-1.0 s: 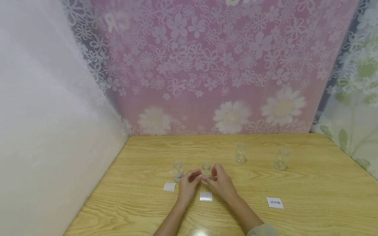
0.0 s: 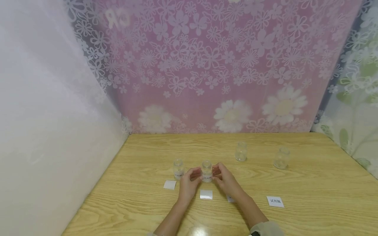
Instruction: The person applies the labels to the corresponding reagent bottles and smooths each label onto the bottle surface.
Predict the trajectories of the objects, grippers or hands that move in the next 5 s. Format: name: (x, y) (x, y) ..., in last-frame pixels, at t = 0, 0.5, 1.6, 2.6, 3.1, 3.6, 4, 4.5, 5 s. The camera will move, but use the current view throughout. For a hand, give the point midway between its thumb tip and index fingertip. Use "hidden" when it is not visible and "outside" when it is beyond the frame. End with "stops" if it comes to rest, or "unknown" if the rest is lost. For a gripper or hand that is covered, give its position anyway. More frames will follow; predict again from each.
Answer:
small clear glass bottle: (241, 151) (241, 151) (241, 151) (242, 152) (241, 153) (239, 159) (238, 163) (236, 169) (236, 172)
left hand: (205, 172) (206, 173) (204, 170) (241, 148) (241, 151) (240, 156) (239, 160) (238, 165) (237, 168)
right hand: (215, 173) (213, 174) (217, 170) (252, 149) (249, 152) (246, 157) (246, 161) (244, 166) (244, 169)

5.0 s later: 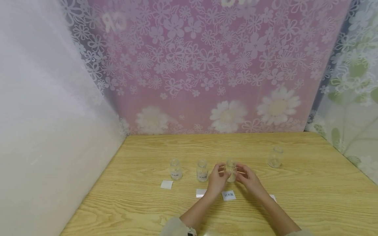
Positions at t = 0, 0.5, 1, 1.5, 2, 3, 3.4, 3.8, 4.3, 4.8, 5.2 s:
white label with printed characters: (229, 195) (229, 195) (229, 195) (233, 193) (234, 192) (236, 187) (237, 186) (236, 187) (235, 187) (234, 185) (235, 184)
left hand: (232, 168) (228, 173) (228, 194) (232, 191) (235, 190) (234, 183) (235, 184) (237, 185) (234, 185) (235, 182) (233, 180)
right hand: (238, 168) (241, 171) (235, 193) (239, 192) (240, 192) (241, 183) (241, 181) (240, 186) (239, 185) (240, 184) (242, 182)

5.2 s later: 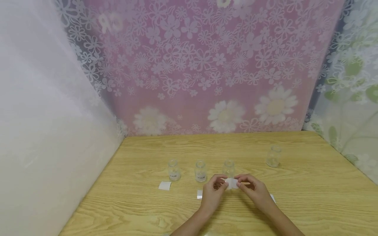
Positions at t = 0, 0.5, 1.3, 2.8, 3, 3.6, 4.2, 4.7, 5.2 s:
white label with printed characters: (233, 184) (243, 181) (249, 177) (234, 182) (233, 181) (233, 179) (230, 178) stops
blank white label backing paper: (230, 183) (230, 182) (237, 197) stops
left hand: (232, 180) (229, 179) (233, 189) (234, 182) (231, 179) (230, 179) (228, 176) stops
right hand: (241, 182) (252, 179) (259, 177) (241, 182) (242, 182) (241, 179) (239, 178) stops

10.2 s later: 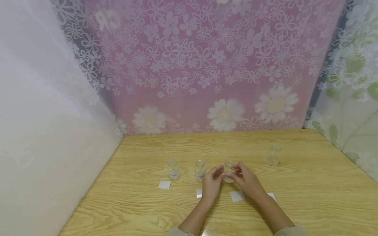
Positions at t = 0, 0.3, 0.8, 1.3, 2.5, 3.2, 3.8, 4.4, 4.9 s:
small clear glass bottle: (274, 155) (274, 155) (274, 155) (274, 155) (274, 155) (274, 155) (269, 159) (264, 165) (260, 168)
left hand: (229, 169) (228, 169) (228, 169) (228, 170) (239, 150) (274, 156) (271, 160) (266, 163) (263, 166)
right hand: (233, 172) (235, 172) (237, 170) (237, 171) (281, 152) (284, 153) (279, 157) (274, 164) (270, 167)

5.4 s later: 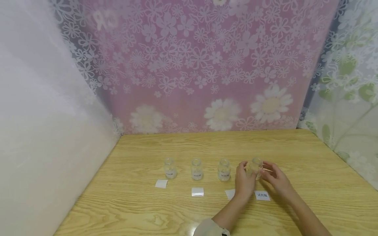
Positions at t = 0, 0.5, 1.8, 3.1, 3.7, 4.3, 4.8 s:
white label with printed characters: (262, 195) (262, 195) (262, 195) (263, 187) (263, 186) (263, 186) (261, 184)
left hand: (256, 166) (261, 190) (261, 194) (262, 183) stops
right hand: (266, 166) (267, 190) (267, 193) (269, 182) (264, 185) stops

